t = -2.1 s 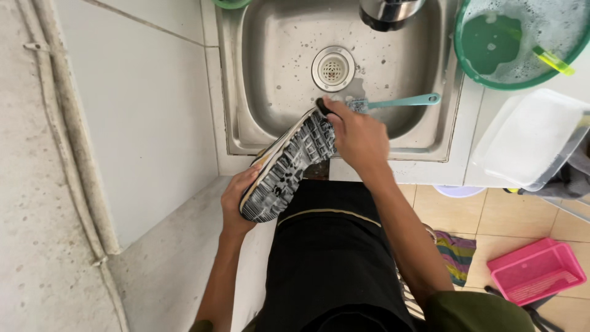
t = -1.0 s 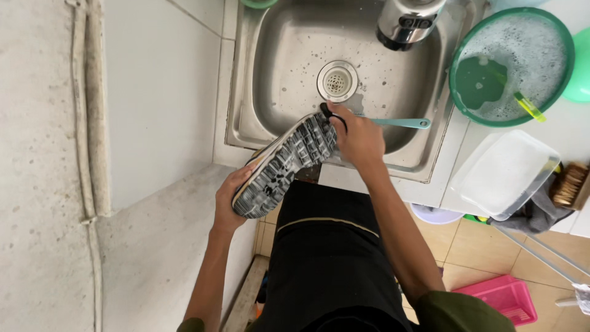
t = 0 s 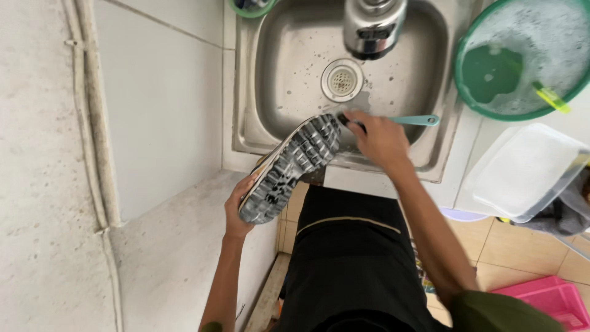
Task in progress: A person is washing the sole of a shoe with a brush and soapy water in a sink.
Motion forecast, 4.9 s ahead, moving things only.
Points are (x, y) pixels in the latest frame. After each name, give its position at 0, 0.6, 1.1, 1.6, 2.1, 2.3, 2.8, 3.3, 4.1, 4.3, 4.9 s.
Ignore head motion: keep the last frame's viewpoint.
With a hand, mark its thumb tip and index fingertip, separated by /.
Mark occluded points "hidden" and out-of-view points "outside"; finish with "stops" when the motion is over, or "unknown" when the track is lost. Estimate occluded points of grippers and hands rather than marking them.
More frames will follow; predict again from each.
tan and navy sneaker with black sole: (289, 168) (275, 168) (280, 180) (275, 179) (268, 182) (267, 180) (264, 174) (269, 160) (273, 160) (266, 164) (270, 169)
black scrubbing brush: (358, 126) (356, 142) (354, 139) (361, 130) (361, 124) (357, 129) (358, 122) (355, 123) (379, 134) (339, 141) (373, 143)
left hand: (270, 203)/(255, 181) (256, 203)/(242, 181) (269, 222)/(243, 193) (247, 213)/(229, 192) (263, 216)/(221, 191) (265, 211)/(225, 180) (265, 209)/(222, 167) (275, 193)/(250, 138) (266, 198)/(235, 154) (268, 198)/(237, 153) (266, 207)/(236, 169)
right hand: (351, 124)/(346, 118) (347, 140)/(344, 136) (341, 144)/(335, 136) (344, 127)/(350, 144) (346, 121)/(350, 137) (337, 128)/(339, 141) (347, 116)/(347, 125) (344, 114)/(339, 133) (359, 125)/(358, 138) (323, 134)/(324, 148) (360, 135)/(359, 149)

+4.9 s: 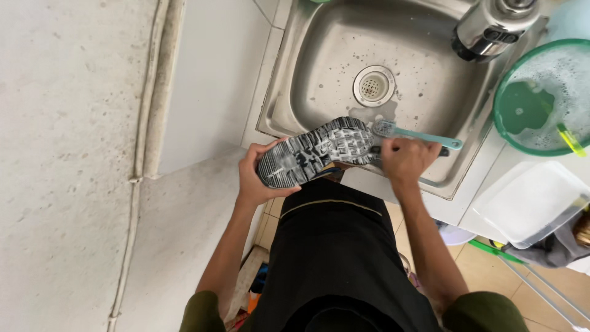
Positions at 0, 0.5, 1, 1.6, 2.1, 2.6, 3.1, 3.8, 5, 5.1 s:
tan and navy sneaker with black sole: (313, 153) (313, 154) (324, 156) (324, 158) (331, 159) (351, 151) (360, 146) (353, 132) (342, 135) (343, 139)
black scrubbing brush: (406, 150) (383, 148) (384, 140) (361, 164) (374, 175) (402, 171) (411, 172) (385, 156) (380, 132) (396, 122)
left hand: (302, 191)/(277, 147) (305, 191)/(280, 145) (329, 197)/(307, 145) (334, 201)/(313, 151) (344, 197)/(329, 146) (359, 181)/(349, 135) (360, 176)/(362, 132) (352, 163)/(345, 119) (354, 168)/(336, 128) (353, 167)/(336, 127)
right hand: (394, 140)/(390, 153) (373, 137)/(369, 146) (377, 130)/(373, 145) (354, 147)/(351, 171) (354, 155)/(356, 186) (378, 150)/(377, 179) (385, 159)/(389, 184) (372, 138)/(371, 157) (365, 118)/(359, 137) (378, 108)/(375, 126)

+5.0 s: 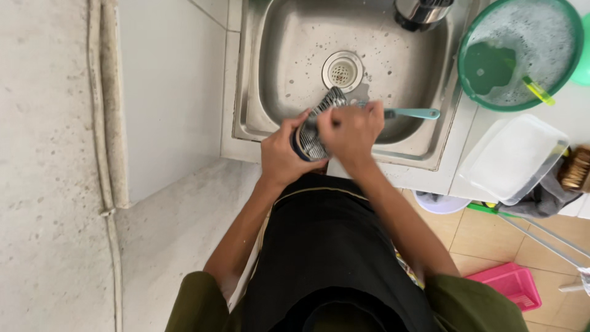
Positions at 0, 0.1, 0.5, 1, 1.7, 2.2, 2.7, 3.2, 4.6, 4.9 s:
tan and navy sneaker with black sole: (313, 129) (315, 133) (319, 116) (314, 139) (298, 159) (299, 151) (301, 151) (302, 133) (350, 142) (348, 137)
black scrubbing brush: (350, 119) (364, 106) (342, 133) (361, 111) (360, 116) (387, 118) (383, 119) (379, 82) (511, 76) (476, 155)
left hand: (332, 159)/(305, 123) (330, 159)/(306, 123) (332, 155)/(303, 123) (322, 175)/(297, 134) (296, 199)/(268, 158) (286, 193)/(254, 155) (274, 193)/(252, 150) (264, 197)/(241, 132) (351, 171)/(342, 150) (344, 174)/(340, 148)
right hand: (333, 108)/(331, 127) (344, 96)/(344, 114) (317, 121)/(318, 141) (349, 100)/(345, 120) (341, 110)/(342, 124) (376, 110)/(382, 122) (370, 113)/(370, 125) (339, 100)/(371, 95) (447, 98)/(453, 102) outside/(588, 111)

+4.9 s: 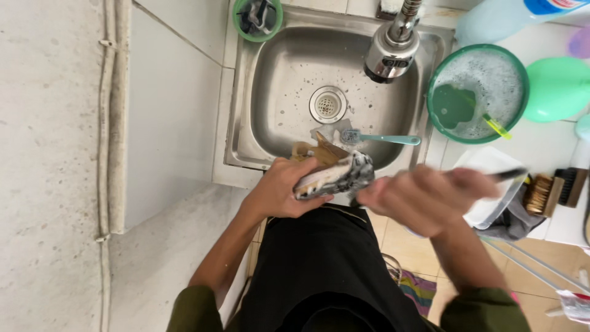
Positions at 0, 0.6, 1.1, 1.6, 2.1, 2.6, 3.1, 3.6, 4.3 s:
tan and navy sneaker with black sole: (332, 170) (337, 164) (323, 133) (316, 129) (295, 115) (304, 137) (293, 116) (304, 115) (297, 98)
black scrubbing brush: (438, 187) (450, 177) (432, 135) (381, 141) (368, 138) stops
left hand: (329, 203)/(326, 179) (331, 193)/(332, 169) (330, 172)/(330, 158) (323, 158)/(317, 138) (307, 108)/(269, 87) (299, 169)/(280, 157) (269, 73)/(271, 87) (283, 64)/(280, 85) (285, 52)/(287, 66)
right hand: (537, 139)/(509, 157) (400, 177)/(411, 188) (425, 99)/(424, 128) (364, 123)/(369, 139) (289, 191)/(325, 108) (328, 115)/(331, 105) outside outside (347, 64)/(335, 77)

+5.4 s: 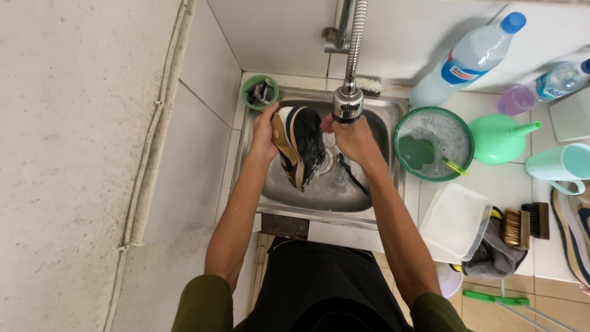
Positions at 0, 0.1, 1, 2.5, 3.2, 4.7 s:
tan and navy sneaker with black sole: (298, 145) (292, 145) (278, 147) (265, 174) (265, 176) (293, 185)
teal long-handled brush: (344, 168) (344, 168) (344, 168) (333, 168) (327, 161) hidden
chrome tap lever: (346, 43) (346, 43) (346, 43) (346, 43) (346, 43) (358, 36)
left hand: (279, 105)/(282, 113) (274, 103)/(279, 111) (239, 115)/(249, 120) (218, 148)/(228, 159) (224, 152)/(233, 160) (288, 165)/(269, 175)
right hand: (337, 122)/(322, 127) (328, 142)/(314, 147) (323, 130)/(321, 146) (332, 133)/(324, 153) (341, 121)/(329, 131) (346, 63)/(346, 50)

